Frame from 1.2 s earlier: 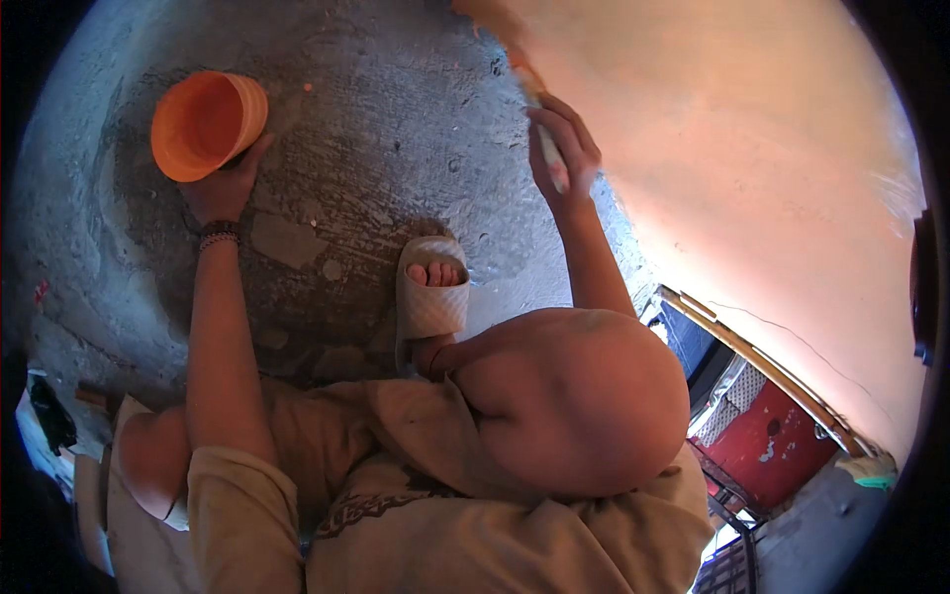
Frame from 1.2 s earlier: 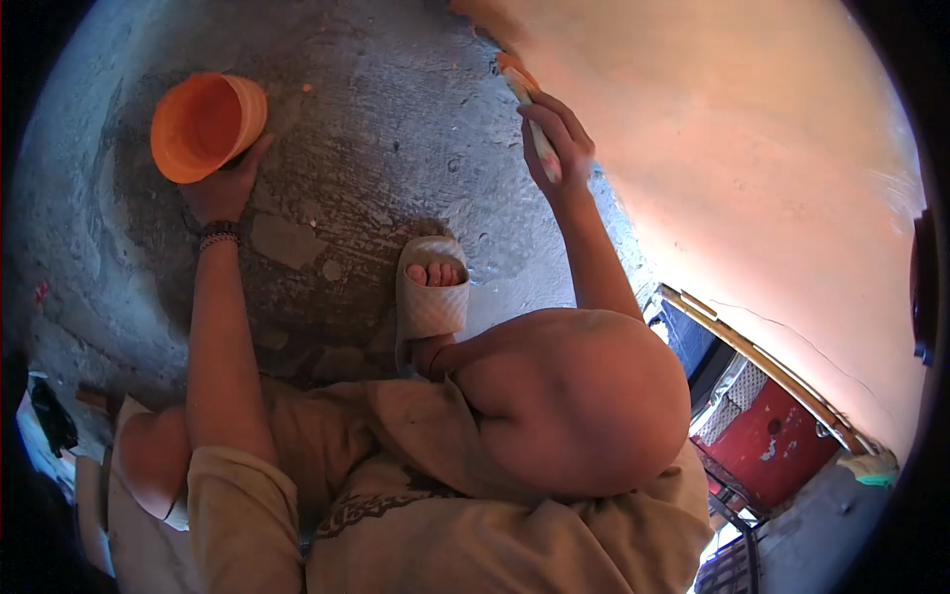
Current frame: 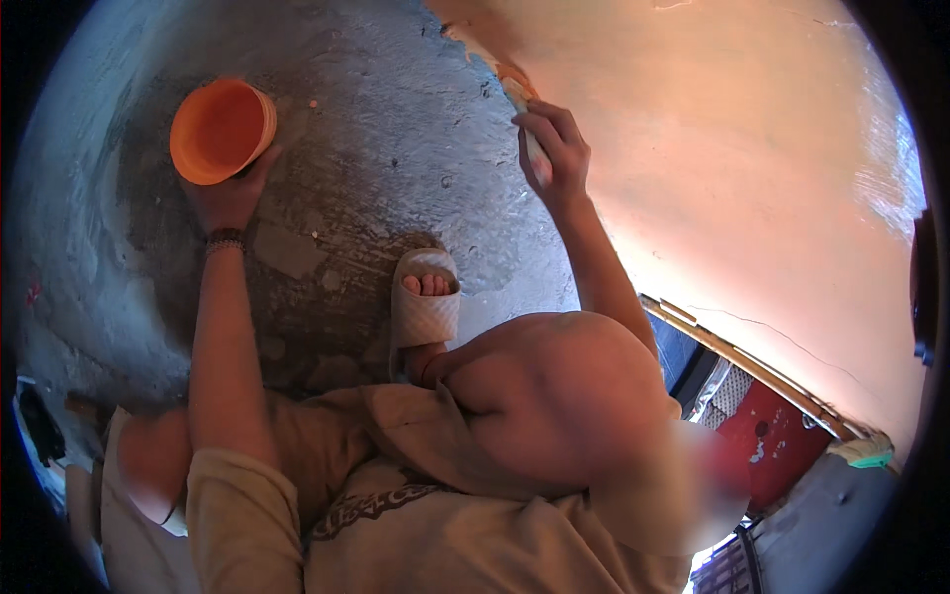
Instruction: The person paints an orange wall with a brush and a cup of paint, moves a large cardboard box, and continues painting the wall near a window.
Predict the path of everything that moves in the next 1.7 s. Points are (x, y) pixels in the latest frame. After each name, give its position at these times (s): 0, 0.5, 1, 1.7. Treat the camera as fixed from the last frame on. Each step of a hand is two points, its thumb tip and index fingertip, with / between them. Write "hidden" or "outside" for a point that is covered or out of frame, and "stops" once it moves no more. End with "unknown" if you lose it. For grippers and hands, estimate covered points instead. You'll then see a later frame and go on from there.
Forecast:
paintbrush with pale handle: (527, 119) (551, 77) (490, 71) (553, 202)
right hand: (521, 134)/(518, 115) (546, 87)/(546, 69) (490, 86)/(482, 80) (546, 202)/(551, 197)

